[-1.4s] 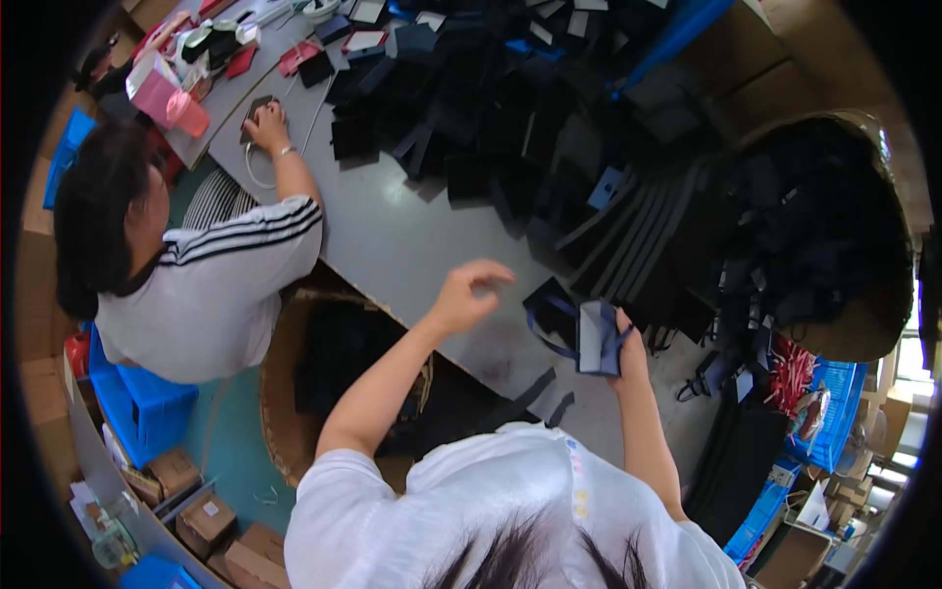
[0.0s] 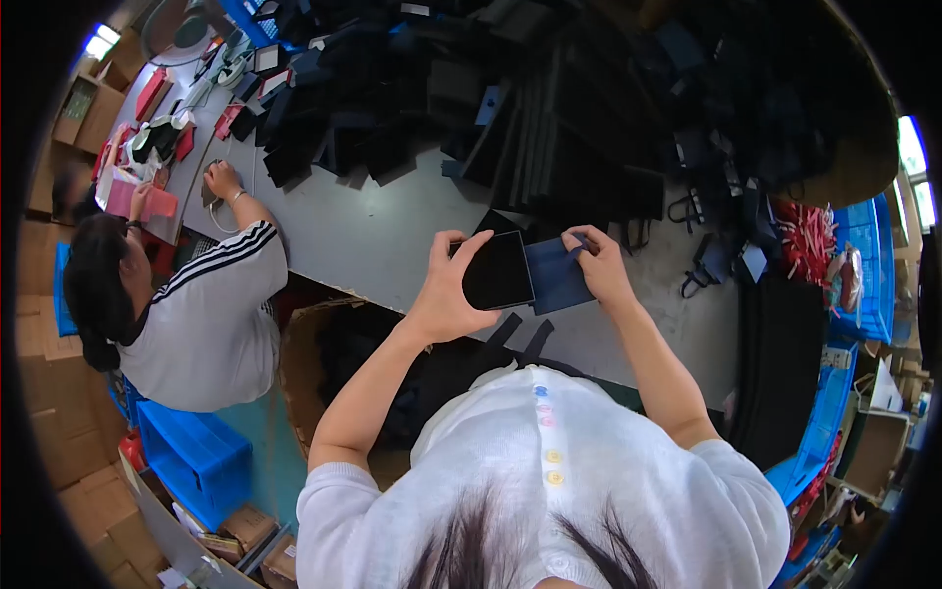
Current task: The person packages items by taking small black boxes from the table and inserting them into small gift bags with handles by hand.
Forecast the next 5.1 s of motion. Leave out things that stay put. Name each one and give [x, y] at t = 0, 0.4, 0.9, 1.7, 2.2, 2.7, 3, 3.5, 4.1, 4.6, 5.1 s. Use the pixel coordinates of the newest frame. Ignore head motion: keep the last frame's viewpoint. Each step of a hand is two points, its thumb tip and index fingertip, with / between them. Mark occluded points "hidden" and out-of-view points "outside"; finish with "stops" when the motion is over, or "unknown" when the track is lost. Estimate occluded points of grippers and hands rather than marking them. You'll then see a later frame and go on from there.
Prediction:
navy gift bag with ribbon handles: [561, 274] [571, 273] [510, 293] hidden hidden hidden hidden hidden hidden hidden hidden
small black box: [496, 271] [524, 276] hidden hidden hidden hidden hidden hidden hidden hidden hidden
navy gift bag with ribbon handles: [714, 259] [714, 259] [714, 259] [692, 258] [557, 289] [497, 242] [518, 250] [549, 255] [601, 275] [588, 288] hidden
small black box: hidden hidden hidden hidden hidden [362, 145] [383, 162] [396, 228] [560, 271] hidden hidden
left hand: [498, 309]/[496, 234] [516, 317]/[514, 238] [512, 305]/[502, 266] [500, 327]/[502, 293] [561, 325]/[552, 243] [457, 246]/[422, 175] [392, 194]/[393, 149] [428, 244]/[376, 231] [532, 311]/[551, 241] [581, 296]/[584, 265] [419, 346]/[402, 320]
right hand: [569, 234]/[565, 236] [587, 236]/[576, 242] [532, 314]/[523, 282] [682, 269]/[700, 235] [563, 267]/[561, 234] [507, 217]/[494, 210] [534, 223]/[524, 219] [566, 227]/[578, 213] [615, 241]/[607, 244] [601, 283]/[598, 270] [729, 257]/[751, 230]

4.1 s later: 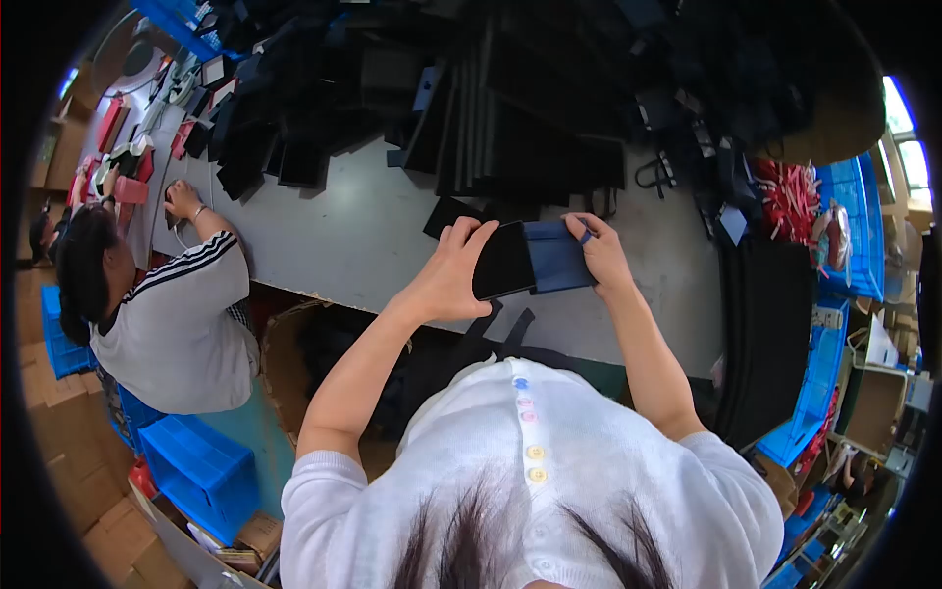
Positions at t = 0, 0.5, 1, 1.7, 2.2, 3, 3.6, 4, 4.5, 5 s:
navy gift bag with ribbon handles: [559, 255] [590, 262] hidden hidden hidden hidden hidden hidden hidden hidden
navy gift bag with ribbon handles: hidden hidden [715, 198] [543, 261] [444, 237] [467, 242] [482, 271] [455, 309] hidden hidden
small black box: [303, 163] [303, 163] [303, 163] [303, 163] [303, 163] [367, 264] [442, 288] hidden hidden hidden
navy gift bag with ribbon handles: hidden hidden hidden hidden [565, 251] [565, 251] [565, 251] [565, 251] [544, 257] [454, 275]
left hand: [486, 301]/[498, 225] [538, 280]/[539, 246] [381, 345]/[362, 321] [556, 304]/[535, 214] [452, 273]/[397, 200] [366, 267]/[330, 239] [441, 317]/[428, 247] [457, 326]/[434, 253] [432, 341]/[407, 293] [485, 313]/[410, 235]
right hand: [572, 217]/[565, 220] [560, 263]/[558, 249] [705, 221]/[728, 191] [573, 252]/[571, 222] [464, 195]/[446, 199] [478, 201]/[470, 208] [493, 225]/[488, 227] [470, 272]/[469, 266] [539, 288]/[570, 225] [467, 230]/[480, 219]

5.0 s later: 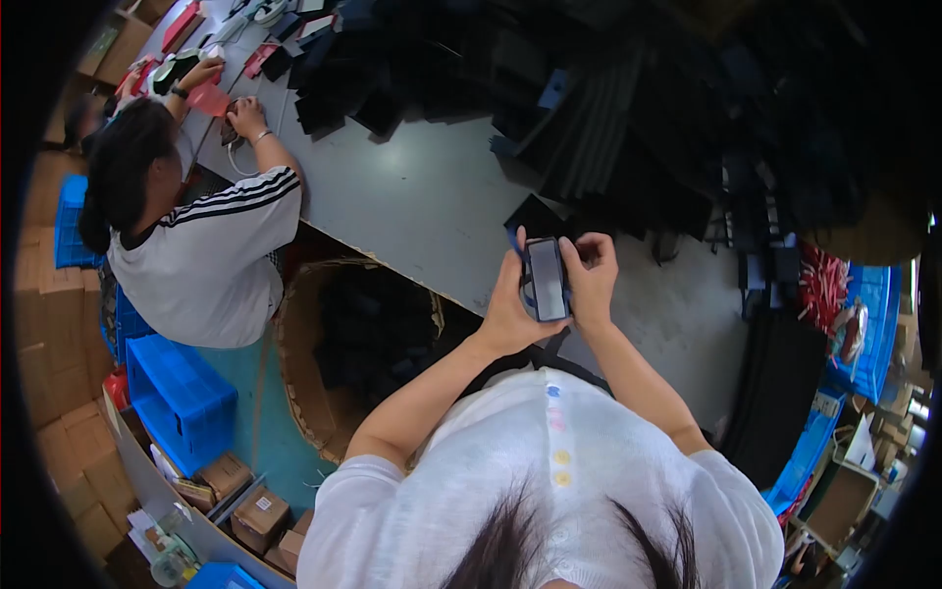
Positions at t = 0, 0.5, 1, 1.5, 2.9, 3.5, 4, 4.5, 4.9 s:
navy gift bag with ribbon handles: [546, 278] [554, 244] [555, 253] [568, 264] hidden hidden hidden hidden hidden
small black box: [378, 113] [378, 113] [413, 226] [511, 256] hidden hidden hidden hidden hidden
navy gift bag with ribbon handles: hidden hidden hidden hidden [674, 258] [582, 265] [542, 206] [575, 185] [579, 197]
left hand: [570, 323]/[523, 228] [379, 137]/[353, 132] [410, 210]/[400, 189] [499, 290]/[506, 216] [544, 328]/[548, 283] [575, 307]/[573, 226] [519, 268]/[471, 175] [437, 105]/[411, 67] [421, 183]/[420, 151]
right hand: [571, 239]/[581, 232] [569, 201]/[547, 215] [574, 215]/[556, 227] [588, 232]/[584, 233] [681, 274]/[687, 248] [657, 238]/[644, 231] [563, 181]/[564, 152] [595, 161]/[598, 142] [604, 168]/[603, 149]

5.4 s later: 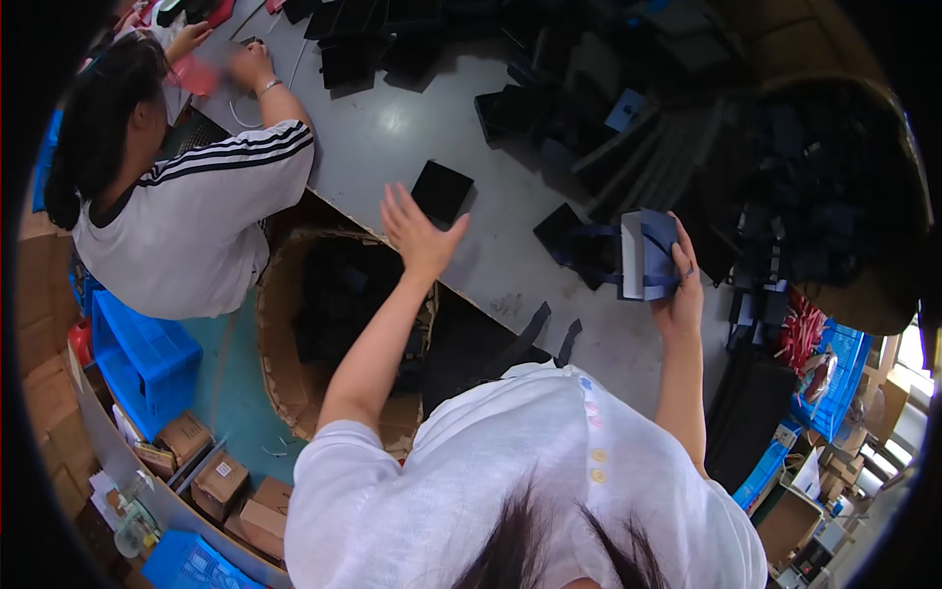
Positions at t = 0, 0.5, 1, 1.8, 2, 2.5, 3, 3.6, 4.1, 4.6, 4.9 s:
navy gift bag with ribbon handles: [648, 255] [635, 271] [596, 313] hidden hidden hidden hidden hidden hidden hidden hidden
small black box: [442, 193] [586, 270] hidden hidden hidden hidden hidden hidden hidden hidden hidden
navy gift bag with ribbon handles: hidden hidden hidden [702, 294] [691, 337] [662, 329] [597, 245] [623, 242] [631, 273] [662, 324] [661, 319]
small black box: hidden hidden hidden hidden hidden hidden hidden hidden hidden [514, 217] [503, 240]
small black box: hidden hidden hidden hidden hidden hidden hidden [376, 34] [421, 159] stops
left hand: [454, 216]/[405, 183] [570, 309]/[589, 231] [588, 303]/[591, 268] [566, 359]/[566, 324] [647, 381]/[664, 315] [635, 352]/[671, 288] [606, 297]/[588, 182] [386, 37]/[346, 21] [487, 146]/[493, 102] [483, 233]/[539, 205] [449, 257]/[489, 208]
right hand: [680, 242]/[672, 216] [666, 264]/[666, 239] [615, 364]/[630, 296] [711, 308]/[733, 282] [702, 362]/[721, 314] [736, 321]/[736, 309] [609, 224]/[581, 213] [642, 212]/[615, 206] [658, 238]/[629, 225] [691, 301]/[663, 284] [688, 299]/[666, 291]

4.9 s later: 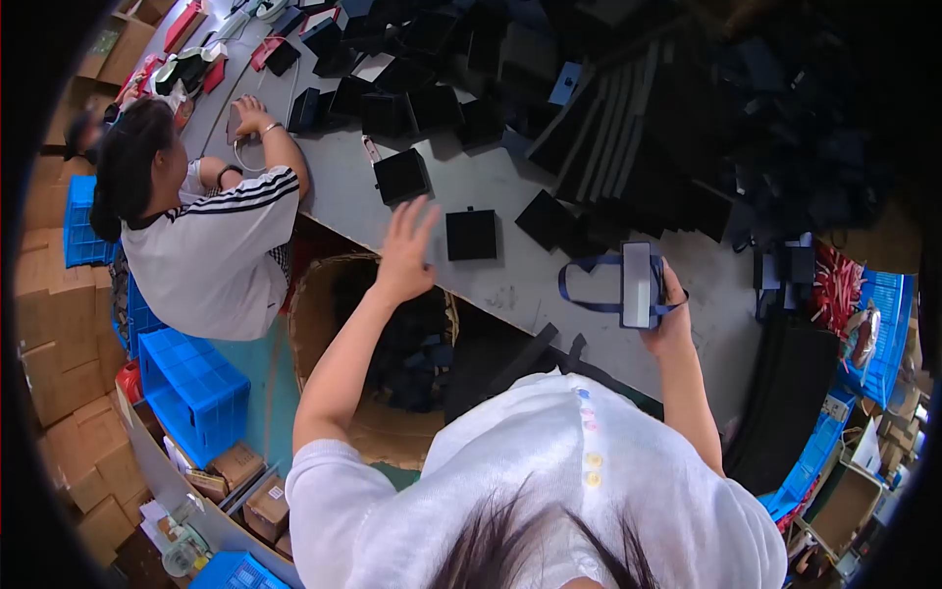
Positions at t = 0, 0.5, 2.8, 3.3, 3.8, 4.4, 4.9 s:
small black box: [471, 234] [507, 237] hidden hidden hidden hidden hidden
navy gift bag with ribbon handles: hidden hidden hidden [738, 280] [537, 263] [509, 241] [617, 237]
small black box: [400, 177] [400, 177] [400, 177] [400, 177] [400, 177] [400, 177] [423, 179]
left hand: [425, 258]/[448, 206] [491, 266]/[513, 211] unknown

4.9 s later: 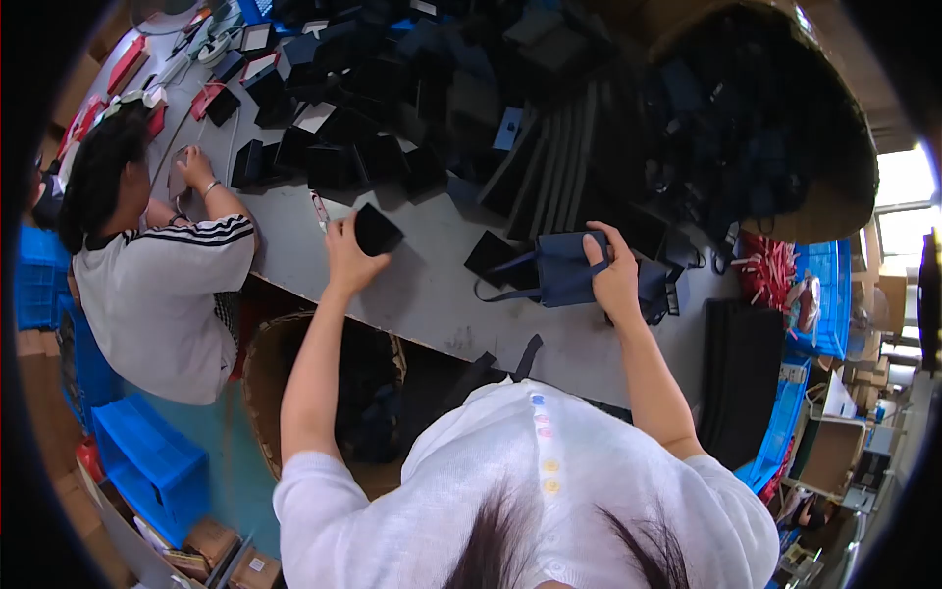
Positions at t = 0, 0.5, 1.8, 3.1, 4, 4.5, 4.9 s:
small black box: [375, 231] [521, 282] hidden hidden hidden hidden hidden
navy gift bag with ribbon handles: hidden hidden [576, 281] [564, 277] [542, 291] [519, 330] hidden
small black box: hidden hidden [445, 174] [396, 192] [497, 308] hidden hidden
left hand: [388, 259]/[363, 208] [518, 322]/[522, 245] [555, 364]/[541, 322] [389, 216]/[404, 166] [494, 343]/[487, 274] [527, 333]/[503, 277] [381, 381]/[362, 353]
right hand: [586, 240]/[594, 223] [591, 245]/[582, 241] [594, 305]/[608, 253] [575, 236]/[557, 237] [563, 270]/[551, 260] [538, 311]/[538, 292] [668, 272]/[701, 269]

